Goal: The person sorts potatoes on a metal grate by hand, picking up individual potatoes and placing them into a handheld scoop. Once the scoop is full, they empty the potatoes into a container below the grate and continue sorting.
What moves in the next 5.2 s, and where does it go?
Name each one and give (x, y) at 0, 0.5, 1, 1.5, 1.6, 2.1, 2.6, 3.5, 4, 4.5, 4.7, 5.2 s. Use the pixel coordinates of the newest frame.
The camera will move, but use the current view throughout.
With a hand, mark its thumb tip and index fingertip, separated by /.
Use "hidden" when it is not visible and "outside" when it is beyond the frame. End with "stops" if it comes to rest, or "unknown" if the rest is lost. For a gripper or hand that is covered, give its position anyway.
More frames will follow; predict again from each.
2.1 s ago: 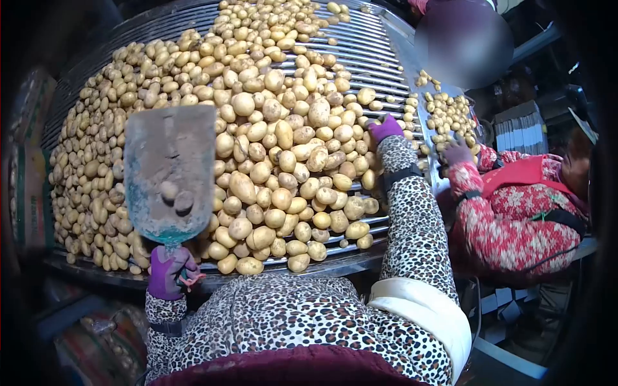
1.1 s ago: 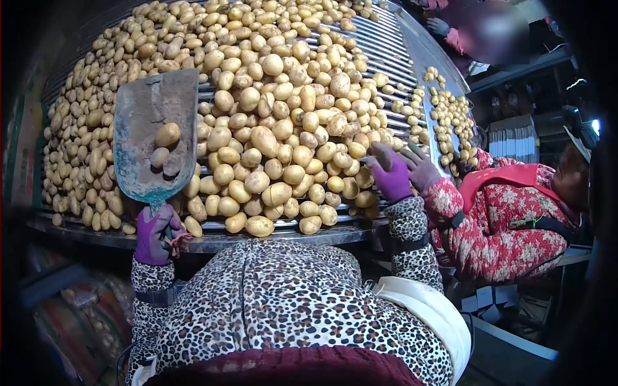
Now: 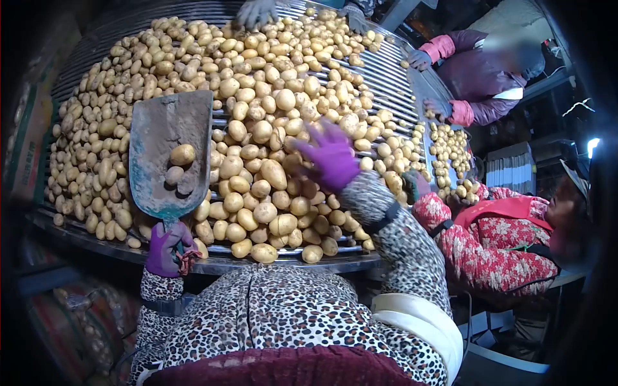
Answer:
teal metal scoop: (171, 156) (173, 150) (178, 149) (199, 168) (206, 170) (215, 171) (203, 167) (206, 186) (190, 178) (210, 171) (218, 174) (215, 174)
oval yellow potato: (182, 154) (184, 150) (189, 148) (209, 171) (215, 176) (224, 176) (210, 171) (214, 191) (198, 179) (218, 175) (224, 179) (224, 179)
curved blemished potato: hidden hidden hidden hidden hidden (256, 143) (176, 193) (180, 211) (170, 204) (186, 189) stops
plump yellow potato: hidden hidden hidden hidden hidden hidden hidden (316, 124) (208, 191) (226, 188) (233, 193) (232, 193)
long yellow potato: hidden hidden hidden hidden hidden hidden hidden hidden hidden (343, 140) (335, 138) (213, 167)
left hand: (178, 224)/(178, 229) (177, 219)/(179, 226) (183, 218)/(184, 222) (206, 243)/(207, 244) (210, 246)/(209, 247) (214, 245)/(214, 246) (203, 241)/(203, 242) (209, 258)/(210, 263) (198, 245)/(200, 255) (209, 238)/(211, 253) (216, 244)/(216, 256) (216, 246)/(216, 256)
right hand: (298, 166)/(295, 141) (276, 122)/(270, 93) (346, 112)/(349, 107) (342, 119)/(348, 111) (344, 119)/(351, 113) (276, 141)/(273, 119) (348, 123)/(351, 120) (311, 134)/(308, 113) (307, 203)/(303, 173) (349, 147)/(353, 132) (330, 147)/(343, 134) (268, 153)/(267, 120)

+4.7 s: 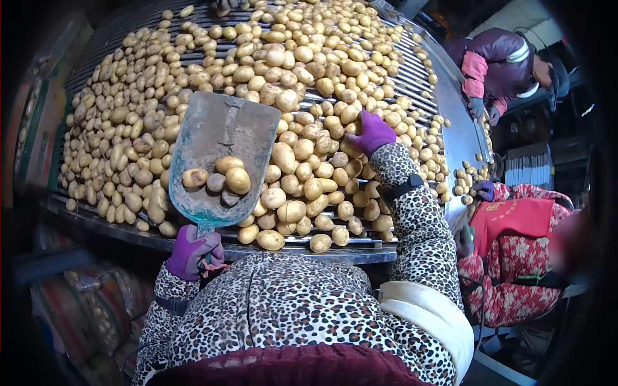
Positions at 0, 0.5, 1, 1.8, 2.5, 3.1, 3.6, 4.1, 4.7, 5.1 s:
teal metal scoop: (222, 160) (220, 160) (217, 158) (198, 164) (197, 164) (180, 165) (165, 161) (166, 153) stops
oval yellow potato: (229, 165) (229, 165) (224, 164) (209, 167) (205, 165) (189, 166) (175, 161) (177, 156) stops
curved blemished potato: (195, 178) (193, 178) (192, 183) (181, 189) (178, 188) (166, 192) (154, 189) (157, 181) stops
plump yellow potato: (238, 180) (237, 180) (232, 179) (215, 181) (213, 178) (197, 179) (183, 174) (184, 170) stops
long yellow potato: (353, 126) (218, 153) (203, 155) (186, 160) (183, 159) (166, 164) (153, 161) (155, 156) stops
left hand: (216, 234)/(216, 246) (216, 236)/(217, 247) (213, 233)/(214, 238) (201, 234)/(202, 244) (198, 234)/(199, 241) (192, 232)/(193, 240) (178, 230)/(182, 239) (181, 226)/(183, 238) stops
right hand: (348, 135)/(363, 122) (275, 138)/(275, 102) (338, 101)/(343, 88) (321, 219)/(323, 185) (307, 215)/(298, 181) (341, 140)/(343, 109) (265, 154)/(252, 118) (312, 86)/(314, 61) (294, 183)/(282, 149) (331, 146)/(327, 117)

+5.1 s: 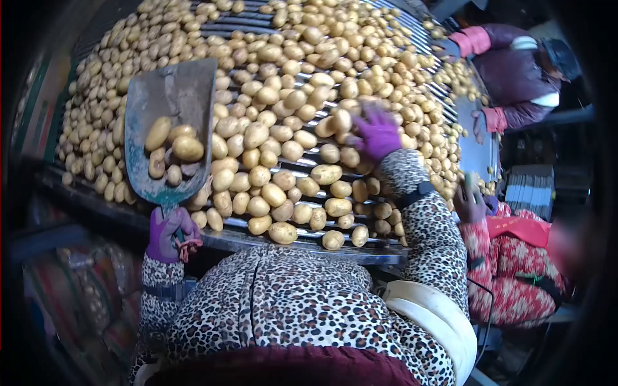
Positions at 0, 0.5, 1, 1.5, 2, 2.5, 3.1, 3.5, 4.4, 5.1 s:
teal metal scoop: (170, 133) (120, 171) (120, 209) (126, 235) (118, 228) (91, 180) (84, 167) (91, 147) (96, 148) (102, 142)
oval yellow potato: (182, 134) (131, 166) (128, 206) (134, 237) (125, 231) (98, 176) (89, 164) (96, 144) (103, 146) hidden
curved blemished potato: (157, 163) (117, 205) (121, 237) (123, 261) (113, 248) (88, 206) (79, 193) (83, 173) (88, 174) hidden
plump yellow potato: (187, 149) (139, 177) (138, 213) (146, 247) (137, 242) (104, 185) (96, 172) (101, 153) (107, 155) (112, 146)
long yellow potato: (157, 133) (108, 176) (111, 215) (115, 238) (106, 230) (81, 183) (74, 169) (80, 149) (86, 150) (89, 149)
greenish potato: hidden hidden hidden hidden (111, 219) (90, 196) (80, 178) (85, 157) (90, 158) (96, 153)
large pale potato: hidden hidden hidden hidden hidden (145, 195) (145, 195) (154, 187) (174, 174) (346, 281)
left hand: (176, 208)/(182, 221) (147, 242)/(158, 256) (151, 265)/(155, 247) (155, 297)/(161, 301) (139, 287)/(142, 287) (109, 236)/(115, 241) (97, 222)/(103, 225) (98, 202)/(102, 204) (101, 202)/(107, 205) (104, 190)/(116, 183)
right hand: (351, 140)/(350, 109) (258, 201)/(236, 170) (316, 201)/(308, 186) (195, 173)/(191, 155) (137, 193)/(130, 152) (243, 153)/(243, 139) (236, 200)/(227, 184) (179, 198)/(164, 177) (197, 162)/(203, 148) (380, 268)/(367, 249)

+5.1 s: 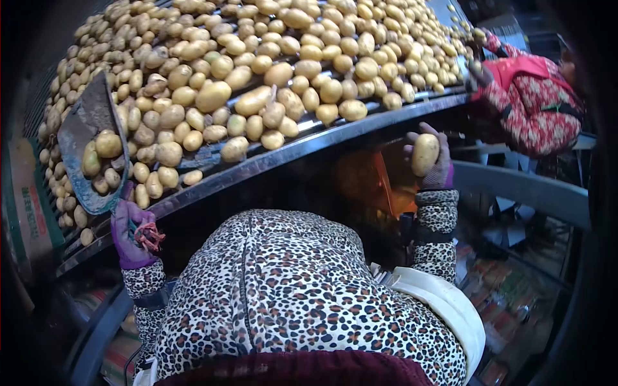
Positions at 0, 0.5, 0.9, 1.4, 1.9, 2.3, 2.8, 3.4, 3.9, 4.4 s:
oval yellow potato: hidden hidden (98, 140) (95, 143) (93, 142) (107, 142) (109, 147) (112, 150) (100, 141) (102, 141)
curved blemished potato: hidden hidden (90, 184) (87, 187) (84, 185) (94, 185) (96, 189) (99, 193) (88, 185) (90, 185)
plump yellow potato: (108, 145) (110, 145) (106, 147) (104, 150) (103, 149) (118, 152) (121, 155) (125, 159) (112, 150) (112, 150)
greenish potato: (92, 162) (91, 163) (86, 163) (84, 167) (83, 164) (96, 164) (100, 167) (104, 171) (90, 163) (91, 163)
small green-yellow potato: hidden hidden hidden hidden hidden hidden (101, 104) (108, 134) (103, 119) (105, 119)
pale oval potato: hidden hidden hidden hidden hidden hidden hidden (135, 49) (90, 125) (91, 126)
left hand: (117, 201)/(127, 187) (119, 202)/(131, 186) (115, 205)/(130, 212) (113, 210)/(124, 216) (114, 210)/(127, 222) (133, 223)/(138, 230) (133, 224)/(141, 237) (136, 230)/(144, 223) (125, 218)/(134, 232) (124, 216)/(134, 231)
right hand: (443, 134)/(421, 125) (441, 131)/(436, 124) (237, 90)/(226, 80) (249, 76)/(244, 72) (214, 68)/(212, 67) (224, 66)/(226, 65) (111, 53)/(107, 44) (130, 61)/(125, 47) (270, 87)/(252, 50) (283, 97)/(269, 57)

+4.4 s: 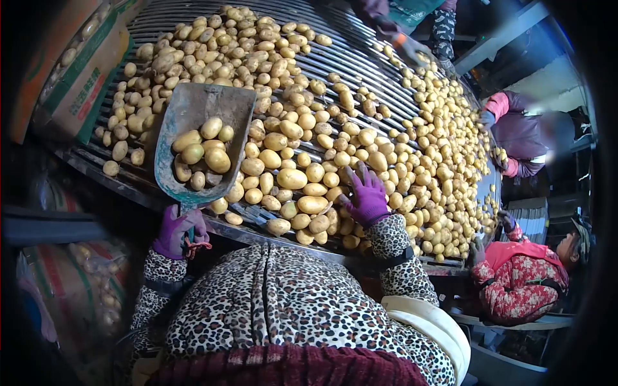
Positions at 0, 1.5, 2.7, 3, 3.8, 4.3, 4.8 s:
teal metal scoop: (204, 144) (203, 143) (188, 141) (172, 143) (178, 142) stops
oval yellow potato: (213, 147) (213, 148) (197, 145) (181, 144) hidden hidden hidden
curved blemished potato: (182, 168) (181, 167) (167, 170) (155, 170) (161, 170) stops
plump yellow potato: (217, 160) (216, 161) (204, 159) (189, 155) (196, 154) stops
long yellow potato: (186, 141) (185, 139) (170, 142) (155, 143) (161, 143) hidden hidden
greenish potato: (193, 153) (191, 154) (180, 157) (164, 154) (171, 153) stops
small green-yellow potato: (226, 133) (226, 134) (212, 135) (194, 130) (202, 131) stops
pale oval potato: (211, 127) (211, 127) (196, 127) (178, 127) (184, 129) (191, 127) (190, 126)
small pale potato: hidden hidden (215, 114) (193, 113) (201, 116) stops
left hand: (198, 211)/(197, 226) (192, 211)/(194, 221) (190, 217)/(191, 225) (178, 208)/(184, 220) (186, 208)/(191, 211) (186, 209)/(194, 209) (184, 207)/(193, 201)
right hand: (339, 198)/(347, 167) (364, 173)/(365, 154) (266, 88)/(270, 56) (300, 163)/(298, 146) (218, 113)/(220, 77) (351, 215)/(349, 186) (315, 213)/(313, 202)

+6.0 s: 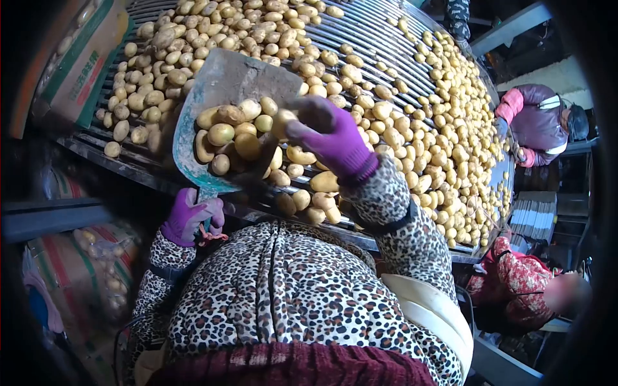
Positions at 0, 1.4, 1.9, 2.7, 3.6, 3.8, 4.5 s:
teal metal scoop: (235, 120) (232, 120) (229, 119) (251, 131) (234, 124) stops
curved blemished potato: (203, 146) (204, 139) (202, 141) (217, 151) (203, 148) stops
plump yellow potato: (248, 146) (245, 137) (241, 137) (261, 161) (243, 150) stops
greenish potato: (220, 134) (218, 126) (215, 128) (239, 147) (215, 137) stops
small pale potato: (268, 106) (265, 101) (261, 101) (288, 124) (265, 108) stops
round pale potato: (284, 124) (233, 117) (229, 118) (276, 137) (250, 122) stops
oblong golden potato: hidden (354, 181) (366, 176) (260, 104) (229, 95) stops
left hand: (218, 207)/(215, 217) (213, 185)/(212, 204) (209, 183)/(209, 202) (223, 210)/(223, 216) (215, 204)/(209, 224) stops
right hand: (286, 128)/(287, 107) (373, 165)/(368, 164) (400, 167)/(387, 159) (331, 149)/(327, 115) (407, 125)/(414, 115) (395, 123)/(398, 114) (347, 133)/(348, 127)

